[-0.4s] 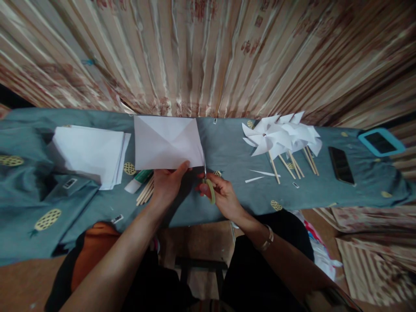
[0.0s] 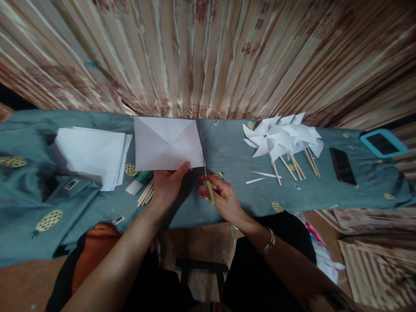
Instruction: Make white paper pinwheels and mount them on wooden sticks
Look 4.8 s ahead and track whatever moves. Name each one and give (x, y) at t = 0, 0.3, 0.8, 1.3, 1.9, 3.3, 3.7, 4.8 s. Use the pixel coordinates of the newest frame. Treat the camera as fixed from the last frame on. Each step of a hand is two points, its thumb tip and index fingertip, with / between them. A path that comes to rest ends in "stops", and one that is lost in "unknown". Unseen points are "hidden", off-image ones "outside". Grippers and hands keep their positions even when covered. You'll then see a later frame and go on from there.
creased white paper square: (169, 144) (168, 144) (174, 146) (178, 148) (198, 158) (185, 150) (188, 148) (193, 153)
scissors with light green handles: (207, 179) (206, 179) (210, 177) (213, 181) (229, 188) (250, 179) (224, 198) (223, 200)
left hand: (190, 162)/(186, 166) (189, 162)/(186, 167) (192, 166)/(188, 168) (196, 169)/(192, 170) (214, 180)/(207, 177) (203, 172)/(195, 168) (203, 171)/(194, 164) (206, 177)/(199, 169)
right hand: (198, 187)/(197, 181) (198, 188)/(198, 181) (201, 185)/(199, 180) (203, 189)/(204, 185) (221, 195)/(218, 194) (255, 174)/(236, 181) (222, 207)/(215, 205) (220, 211)/(216, 209)

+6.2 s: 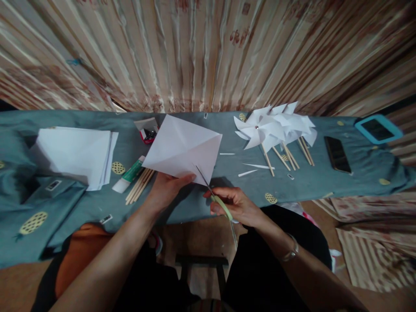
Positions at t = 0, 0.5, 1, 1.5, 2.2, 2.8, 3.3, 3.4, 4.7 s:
creased white paper square: (184, 150) (182, 149) (185, 152) (185, 152) (187, 152) (189, 155) stops
left hand: (196, 174)/(190, 165) (195, 173)/(190, 165) (197, 177)/(191, 167) (197, 177)/(191, 167) (199, 179)/(193, 170) (201, 181)/(195, 172) stops

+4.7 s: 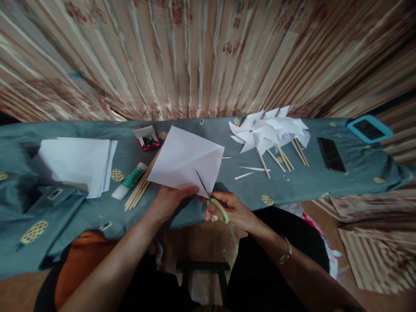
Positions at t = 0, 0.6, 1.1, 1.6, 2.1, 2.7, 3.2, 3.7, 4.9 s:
creased white paper square: (187, 161) (175, 156) (202, 177) (194, 154) (165, 148) (152, 140) (162, 144) (161, 143) (168, 146)
scissors with light green handles: (210, 198) (243, 173) (237, 161) (232, 156) (209, 169) (197, 187) stops
left hand: (198, 186)/(192, 177) (188, 182)/(180, 162) (202, 202)/(200, 185) (187, 181)/(189, 168) (179, 167)/(172, 159) (168, 158)/(160, 148) (175, 162)/(168, 151) (174, 163)/(167, 154) (177, 165)/(169, 159)
right hand: (205, 207)/(202, 208) (238, 185)/(231, 179) (229, 175)/(227, 162) (216, 166)/(221, 158) (199, 178)/(198, 176) (193, 194)/(191, 197) (191, 192)/(189, 196) (190, 196)/(189, 196) (190, 198)/(190, 197)

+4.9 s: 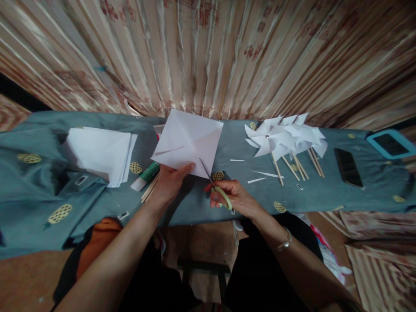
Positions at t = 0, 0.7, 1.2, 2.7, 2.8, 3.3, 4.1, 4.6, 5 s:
creased white paper square: (189, 143) (187, 143) (195, 147) (198, 150) (198, 150) (197, 151) (189, 145) (214, 168) (222, 179)
scissors with light green handles: (214, 185) (214, 185) (216, 185) (218, 185) (217, 185) (218, 184) (245, 190) (268, 161) (255, 167)
left hand: (196, 163)/(188, 156) (197, 163)/(189, 156) (201, 168)/(193, 154) (204, 171)/(198, 162) (204, 171)/(198, 162) (204, 171)/(197, 161) (198, 165)/(190, 155) (214, 187)/(210, 174) (216, 194)/(214, 183)
right hand: (208, 196)/(205, 195) (206, 198)/(205, 195) (207, 199)/(207, 195) (207, 197)/(213, 197) (206, 197)/(212, 196) (207, 197)/(212, 197) (252, 201)/(235, 198) (258, 167)/(255, 163) (246, 177)/(248, 175)

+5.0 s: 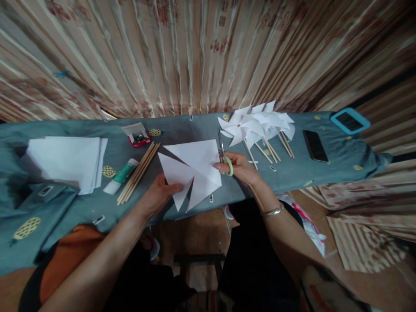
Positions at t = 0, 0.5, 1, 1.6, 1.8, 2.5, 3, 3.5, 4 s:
creased white paper square: (193, 172) (197, 138) (175, 136) (152, 125) (157, 127) stops
scissors with light green handles: (223, 156) (229, 147) (215, 146) (193, 178) stops
left hand: (187, 186)/(186, 177) (182, 168)/(187, 156) (186, 160)/(180, 153) (166, 147)/(161, 148) (170, 150)/(165, 150) (173, 154)/(169, 154) (173, 154)/(169, 155) (173, 155)/(169, 153) (172, 153)/(166, 151)
right hand: (214, 167)/(219, 165) (213, 152)/(221, 156) (200, 151)/(207, 156) (184, 195)/(187, 188) (185, 194)/(187, 188) (186, 192)/(186, 187) (186, 192)/(185, 187) (185, 193)/(185, 188) (184, 196)/(185, 187)

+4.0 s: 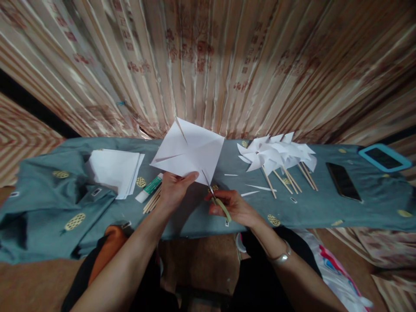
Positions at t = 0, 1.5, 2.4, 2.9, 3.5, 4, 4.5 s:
creased white paper square: (190, 152) (194, 155) (197, 159) (200, 161) (198, 160) (197, 161) (187, 158)
left hand: (200, 172)/(194, 170) (203, 176)/(198, 174) (206, 181)/(200, 178) (207, 183)/(202, 180) (207, 183)/(202, 181) (207, 183)/(202, 180) (199, 178)/(192, 174)
right hand: (207, 213)/(206, 205) (207, 212)/(208, 203) (207, 210)/(207, 203) (207, 209)/(209, 204) (206, 208)/(209, 204) (206, 209)/(208, 204) (217, 216)/(214, 210)

